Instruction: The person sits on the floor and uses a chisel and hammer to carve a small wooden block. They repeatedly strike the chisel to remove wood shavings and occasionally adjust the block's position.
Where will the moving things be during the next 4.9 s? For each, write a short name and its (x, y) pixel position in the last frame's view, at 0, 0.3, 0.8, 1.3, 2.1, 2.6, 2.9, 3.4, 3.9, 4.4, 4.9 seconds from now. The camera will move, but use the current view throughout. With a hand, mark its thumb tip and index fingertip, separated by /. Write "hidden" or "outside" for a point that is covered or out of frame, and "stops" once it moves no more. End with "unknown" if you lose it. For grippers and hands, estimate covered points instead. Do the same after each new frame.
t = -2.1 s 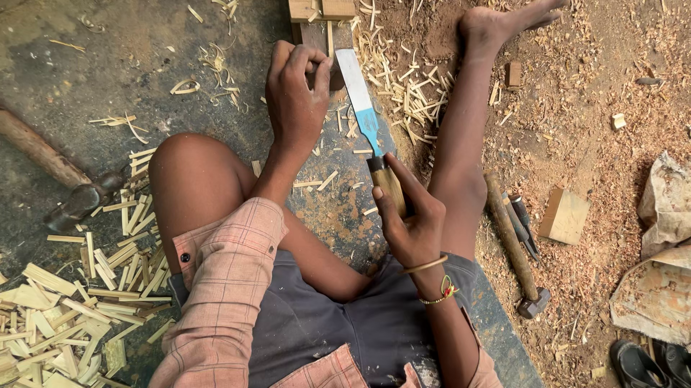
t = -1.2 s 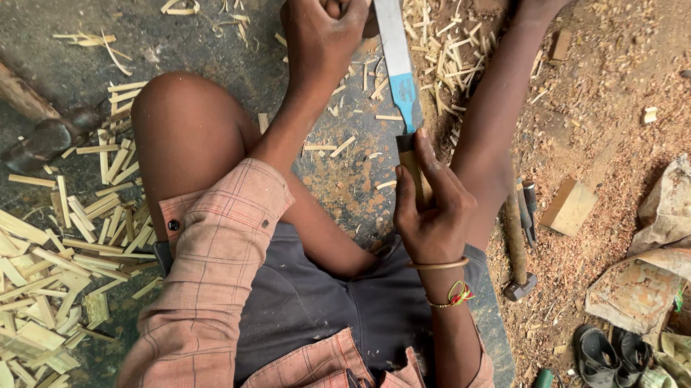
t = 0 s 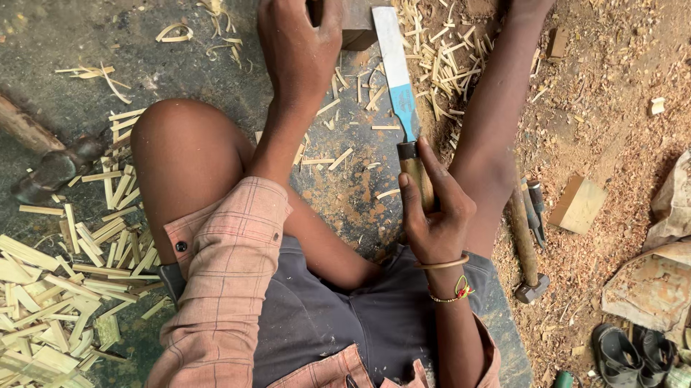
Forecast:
blue-bladed chisel with wooden handle: (405, 114) (407, 114) (406, 110) (408, 107) (401, 109) (400, 109) (399, 110) (400, 111) (391, 110) (387, 105) (389, 83)
thin pale wooden stick: hidden hidden hidden outside outside hidden hidden hidden hidden hidden (354, 1)
left hand: outside/(318, 3) outside (350, 7)/(330, 17) (359, 9)/(356, 8) (352, 9)/(332, 17) (350, 8)/(329, 17) (347, 8)/(328, 20) (346, 12)/(327, 37) (344, 17)/(332, 38) (347, 13)/(328, 19) (348, 20)/(327, 19)
right hand: (406, 173)/(426, 138) (408, 175)/(427, 140) (406, 170)/(426, 135) (406, 167)/(427, 131) (406, 173)/(423, 136) (410, 173)/(421, 137) (406, 172)/(420, 135) (407, 173)/(421, 136) (394, 172)/(407, 133) (388, 165)/(403, 126) (391, 146)/(409, 106)

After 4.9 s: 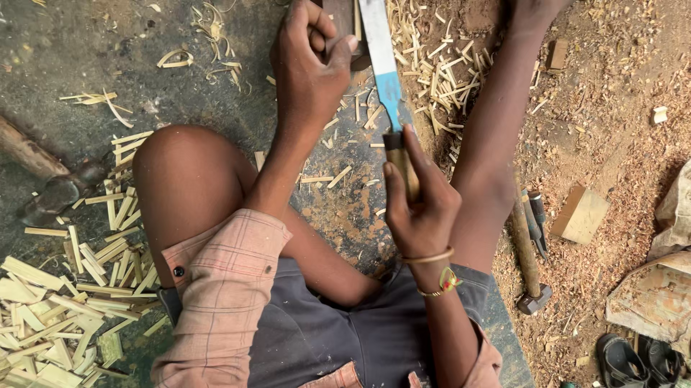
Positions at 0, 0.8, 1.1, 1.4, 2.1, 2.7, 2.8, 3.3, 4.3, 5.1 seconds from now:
blue-bladed chisel with wooden handle: (391, 103) (404, 123) (395, 117) (380, 105) (420, 134) (393, 124) (392, 122) (381, 121) (379, 133) (384, 116)
thin pale wooden stick: (357, 18) hidden hidden hidden outside (351, 1) (351, 3) hidden hidden hidden
left hand: (351, 37)/(330, 36) (347, 32)/(324, 45) (346, 32)/(323, 45) (342, 27)/(318, 39) (347, 23)/(352, 15) (345, 29)/(340, 26) (345, 27)/(333, 26) (338, 29)/(306, 13) (339, 31)/(304, 13) (337, 27)/(299, 6)
right hand: (392, 166)/(411, 128) (415, 185)/(426, 146) (405, 179)/(414, 141) (383, 166)/(397, 126) (411, 187)/(443, 154) (397, 182)/(420, 147) (395, 182)/(416, 146) (389, 183)/(401, 143) (390, 191)/(403, 156) (394, 178)/(410, 137)

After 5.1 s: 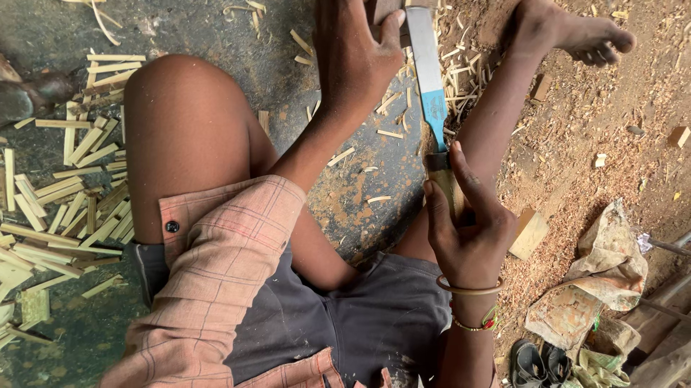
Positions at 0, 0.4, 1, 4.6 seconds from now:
blue-bladed chisel with wooden handle: (435, 119) (423, 114) (457, 109) (439, 129)
left hand: (395, 13)/outside (396, 26)/outside (396, 24)/(394, 0) (411, 24)/(382, 14)
right hand: (432, 183)/(457, 145) (413, 172)/(442, 136) (432, 175)/(467, 143) (425, 191)/(454, 156)

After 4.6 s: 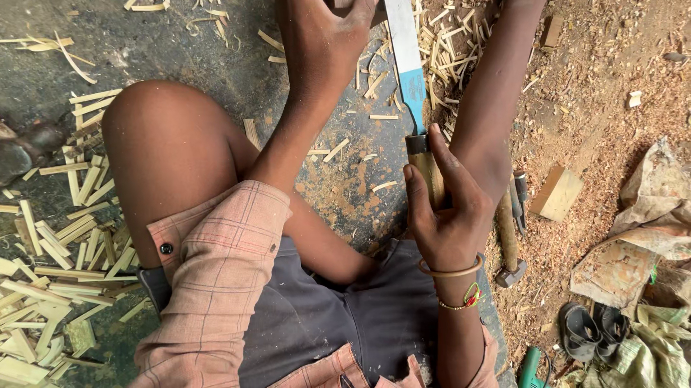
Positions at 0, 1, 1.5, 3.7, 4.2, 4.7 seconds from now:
blue-bladed chisel with wooden handle: (415, 101) (420, 69) (419, 101) (415, 105) (404, 66) (436, 99)
left hand: outside outside outside (365, 6)/(355, 28) unknown
right hand: (411, 168)/(435, 127) (418, 140)/(445, 100) (418, 169)/(444, 127) (417, 169)/(440, 128) (407, 144)/(424, 103) (426, 164)/(454, 130)

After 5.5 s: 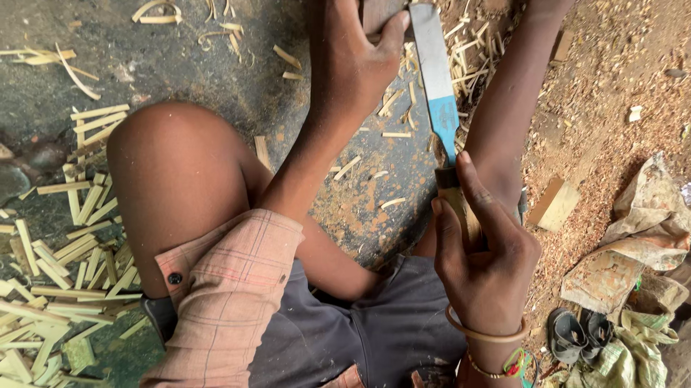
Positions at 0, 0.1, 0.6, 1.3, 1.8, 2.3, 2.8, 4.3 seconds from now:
blue-bladed chisel with wooden handle: (445, 129) (441, 129) (429, 118) (541, 108) (452, 130) (434, 137) (416, 128) (511, 126)
thin pale wooden stick: hidden hidden hidden outside outside outside outside (309, 35)
left hand: (400, 17)/outside (402, 18)/outside (401, 11)/outside (406, 11)/outside (418, 3)/outside outside outside (294, 57)/(290, 43)
right hand: (444, 205)/(466, 156) (438, 201)/(460, 154) (419, 185)/(446, 146) (510, 174)/(527, 137) (471, 178)/(422, 153) (456, 179)/(407, 159) (405, 189)/(412, 146) (478, 166)/(507, 144)

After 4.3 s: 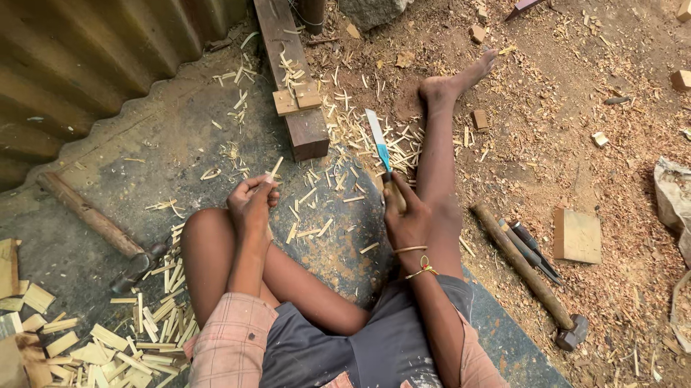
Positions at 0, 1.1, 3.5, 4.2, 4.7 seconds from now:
blue-bladed chisel with wooden handle: (384, 160) (392, 166) (450, 180) (430, 175) (414, 176)
thin pale wooden stick: (275, 169) (325, 156) hidden (270, 155) (304, 115)
left hand: (269, 180)/(269, 176) (327, 155)/(325, 152) (181, 243)/(175, 231) (266, 161)/(263, 159) (306, 124)/(299, 119)
right hand: (384, 189)/(393, 170) (398, 189)/(406, 180) (448, 209)/(450, 202) (433, 204)/(435, 198) (418, 202)/(424, 195)

